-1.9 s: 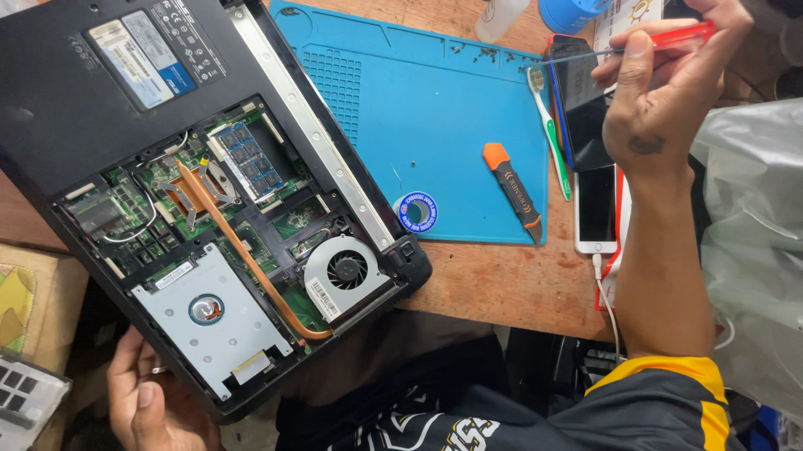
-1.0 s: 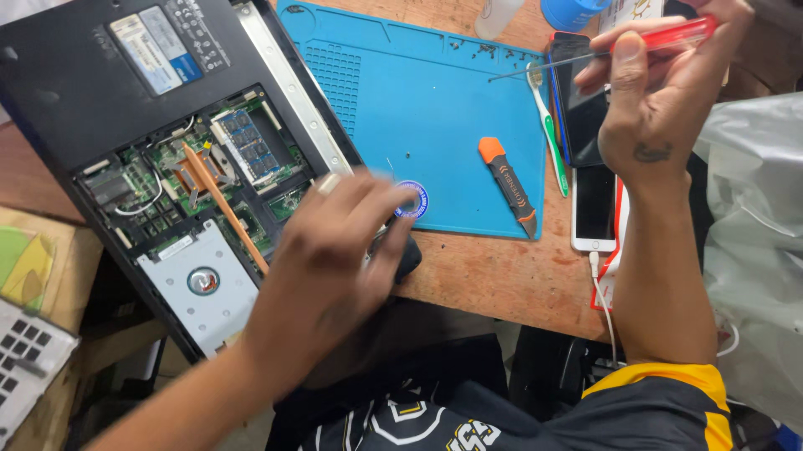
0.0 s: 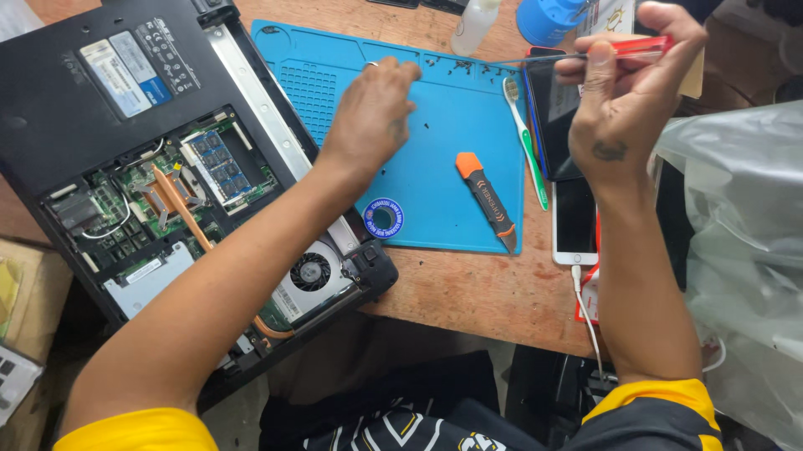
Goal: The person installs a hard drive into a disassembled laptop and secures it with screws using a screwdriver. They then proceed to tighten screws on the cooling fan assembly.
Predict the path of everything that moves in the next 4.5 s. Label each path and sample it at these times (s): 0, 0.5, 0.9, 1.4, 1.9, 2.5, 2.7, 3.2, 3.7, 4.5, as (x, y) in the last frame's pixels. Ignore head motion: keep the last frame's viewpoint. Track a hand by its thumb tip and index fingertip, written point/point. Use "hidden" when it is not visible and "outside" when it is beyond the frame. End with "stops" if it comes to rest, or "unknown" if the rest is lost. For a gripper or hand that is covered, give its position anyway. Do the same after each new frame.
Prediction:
red-handled screwdriver: (587, 54) (578, 57) (572, 82) (557, 102) (554, 114) (533, 133) (538, 166) (491, 234) (423, 253) (461, 250)
tiny black screw: hidden hidden (431, 92) (407, 116) (402, 149) (369, 181) (369, 207) (351, 264) (333, 275) (338, 274)
left hand: (408, 103)/(412, 81) (372, 98)/(375, 82) (406, 107)/(397, 83) (413, 117)/(408, 124) (405, 149)/(395, 161) (385, 192)/(380, 174) (341, 197)/(341, 153) (327, 323)/(312, 272) stops
right hand: (606, 48)/(640, 23) (594, 55)/(622, 33) (599, 94)/(643, 55) (588, 106)/(639, 71) (550, 113)/(581, 83) (468, 140)/(470, 137) (475, 177)/(477, 163) (430, 243)/(427, 235) (383, 270)/(386, 254) (388, 259)/(397, 248)

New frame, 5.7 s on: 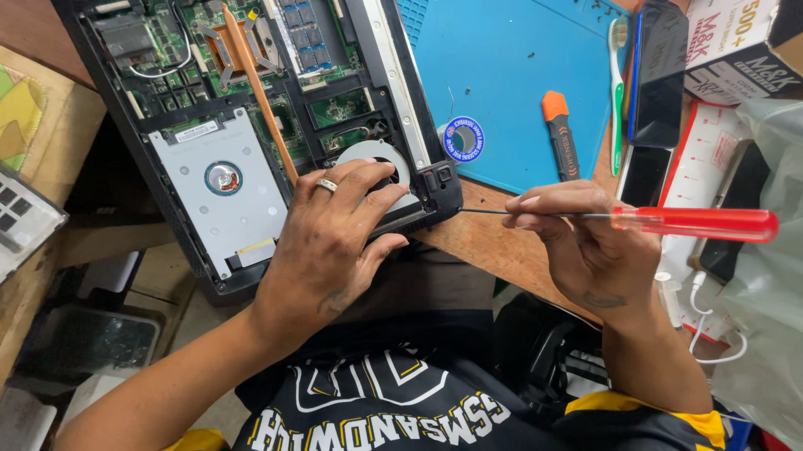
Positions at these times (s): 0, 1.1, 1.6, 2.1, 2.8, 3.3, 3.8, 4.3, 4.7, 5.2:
red-handled screwdriver: (621, 218) (588, 196) (579, 236) (586, 248) (559, 160) (582, 217) (547, 207) (567, 212) (563, 188) (596, 206)
left hand: (403, 245)/(401, 187) (482, 216)/(491, 208) (483, 215)/(501, 196) (491, 217)/(519, 190) (490, 206)/(506, 195) (510, 211)/(510, 195) (477, 214)/(520, 188) (476, 213)/(511, 191) (490, 199)/(499, 192) (494, 205)/(509, 195)
right hand: (530, 211)/(533, 204) (511, 221)/(534, 207) (520, 230)/(553, 211) (591, 273)/(639, 226) (516, 229)/(536, 194) (498, 219)/(533, 201) (514, 206)/(509, 197) (516, 214)/(513, 197) (506, 197)/(518, 179) (611, 186)/(627, 180)

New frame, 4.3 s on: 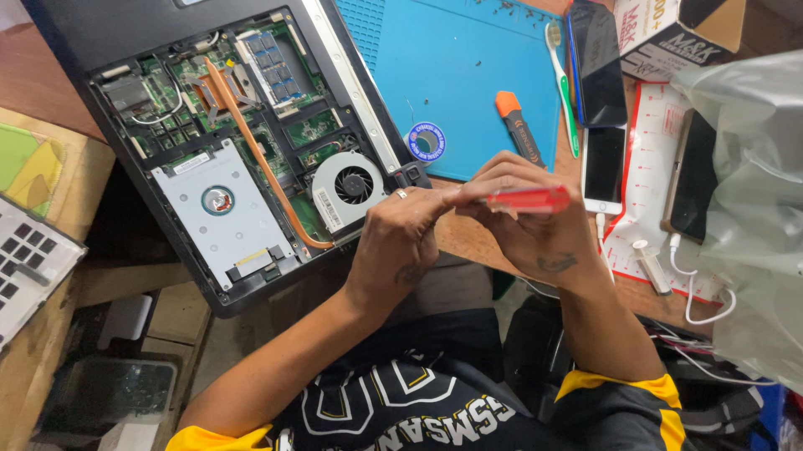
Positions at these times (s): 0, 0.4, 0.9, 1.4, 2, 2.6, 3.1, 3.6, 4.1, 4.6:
red-handled screwdriver: (504, 199) (498, 179) (511, 188) (515, 160) outside outside outside outside outside (610, 106)
left hand: (430, 214)/(457, 188) (441, 199)/(447, 192) (445, 204)/(456, 193) (455, 214)/(452, 172) (398, 208)/(395, 193) (400, 209)/(397, 195) (398, 209)/(396, 196) (396, 208)/(395, 195) (394, 202)/(391, 183) (396, 173)/(366, 140)
right hand: (461, 208)/(454, 193) (451, 195)/(456, 176) (521, 169)/(529, 161) (504, 171)/(568, 117) outside outside outside outside (651, 13)/outside (621, 94)/(642, 85)

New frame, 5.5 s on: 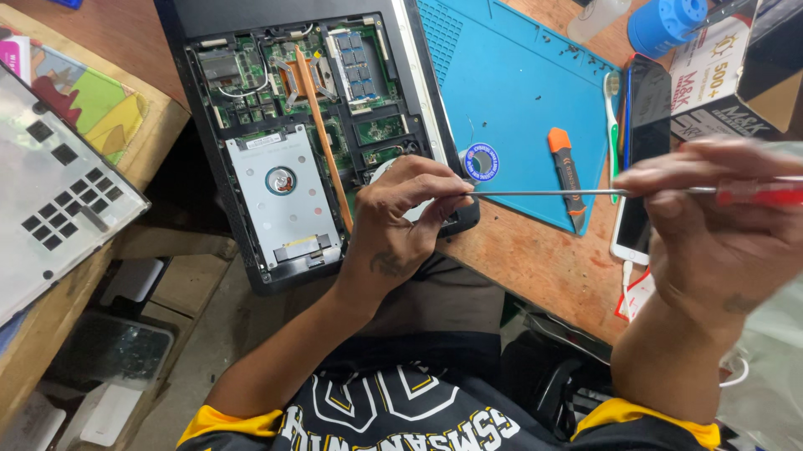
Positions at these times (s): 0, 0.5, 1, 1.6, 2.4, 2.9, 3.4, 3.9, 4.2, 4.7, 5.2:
red-handled screwdriver: (684, 190) (638, 197) (575, 199) (551, 196) (536, 192) (538, 202) (527, 212) (537, 208) (529, 210) (542, 208) (537, 232)
tiny black screw: (472, 193) (460, 199) (449, 205) (446, 208) hidden hidden hidden hidden hidden hidden hidden
left hand: (465, 200)/(468, 187) (430, 196)/(450, 165) (409, 190)/(434, 167) (419, 189)/(437, 165) (470, 222)/(483, 188) (468, 219)/(498, 191) (450, 227)/(507, 197) (471, 215)/(498, 195) (487, 228)/(498, 199) (458, 214)/(493, 188) (436, 196)/(458, 180)
right hand: (659, 177)/(687, 157) (578, 191)/(592, 182) (532, 208)/(557, 185) (501, 212)/(525, 178) (481, 209)/(501, 189) (484, 216)/(496, 198) (481, 225)/(483, 202) (481, 224)/(514, 206) (494, 212)/(515, 203) (497, 217)/(521, 198) (504, 228)/(488, 217)

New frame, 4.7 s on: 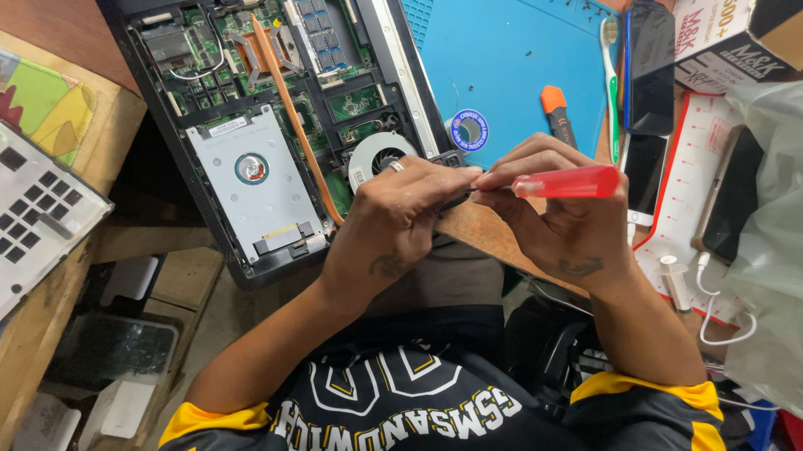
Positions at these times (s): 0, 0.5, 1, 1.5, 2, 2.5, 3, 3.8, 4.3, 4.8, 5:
red-handled screwdriver: (529, 185) (526, 209) (563, 179) (637, 212) (638, 227) (629, 217) (615, 221) (595, 223) (606, 225) (582, 228) (570, 231)
tiny black screw: hidden hidden hidden (453, 197) (455, 190) (447, 188) (445, 188) (441, 188) (441, 185) (439, 182) (436, 179)
left hand: (441, 195)/(475, 165) (416, 177)/(437, 159) (423, 184)/(447, 161) (433, 312)/(438, 293) (378, 238)/(382, 224) (390, 254)/(380, 240) (396, 268)/(397, 255) (401, 266)/(400, 259) (399, 261)/(396, 249) (402, 258)/(403, 252) (398, 257)/(395, 254)
right hand: (481, 198)/(505, 175) (492, 206)/(473, 197) (477, 190)/(492, 178) (521, 200)/(545, 192) (529, 207)/(555, 200) (523, 203)/(546, 191) (517, 198)/(535, 190) (503, 201)/(509, 193) (506, 205)/(516, 191) (487, 205)/(489, 192) (492, 212)/(481, 194)

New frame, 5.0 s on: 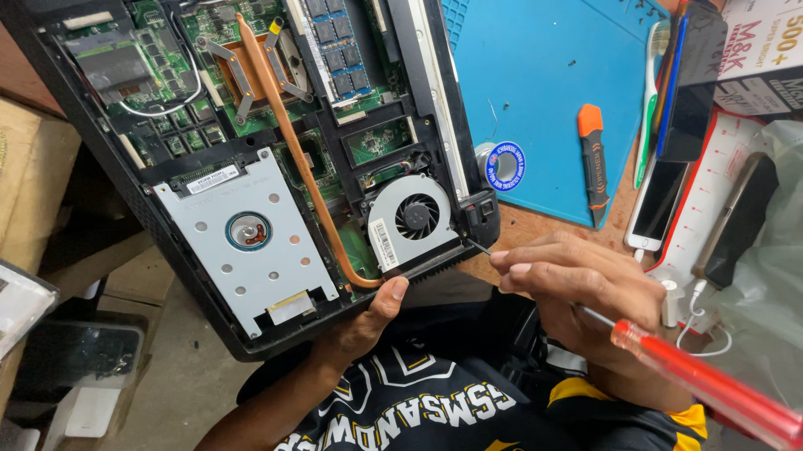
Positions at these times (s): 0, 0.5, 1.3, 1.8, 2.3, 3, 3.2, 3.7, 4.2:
red-handled screwdriver: (627, 333) (615, 308) (635, 301) (713, 301) (714, 273) (714, 199) (729, 216) (763, 267) (770, 254)
tiny black screw: (464, 238) (464, 238) (464, 238) (503, 241) (514, 225) (539, 177) (545, 179) (514, 245) (519, 228)
left hand: (400, 287)/(396, 282) (402, 278)/(393, 266) (398, 277)/(394, 264) (396, 274)/(393, 261) (403, 296)/(394, 290) (478, 375)/(475, 357) (485, 395)/(486, 374) (464, 277)/(473, 255) (516, 236)/(515, 218)
right hand: (528, 283)/(521, 270) (513, 248)/(489, 237) (477, 258)/(504, 238) (542, 252)/(561, 238) (568, 239)/(578, 233) (616, 184)/(611, 185) (625, 194)/(612, 190) (602, 249)/(586, 237) (637, 247)/(611, 221)

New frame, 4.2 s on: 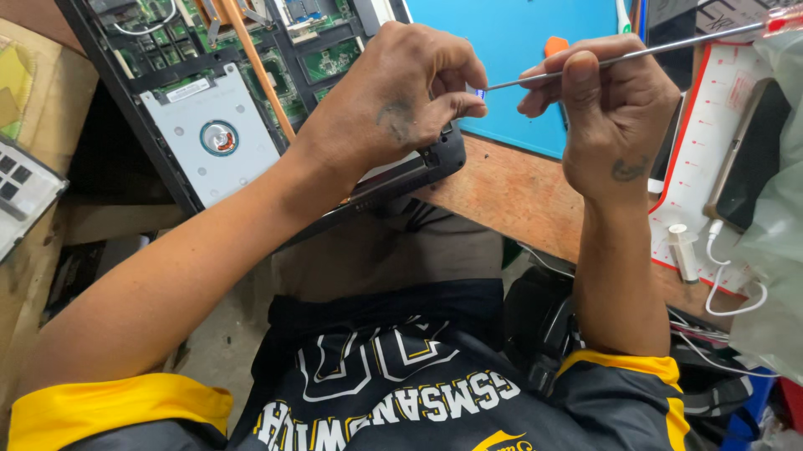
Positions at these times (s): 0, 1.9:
left hand: (482, 101)/(478, 85) outside
right hand: (578, 65)/(561, 69) outside

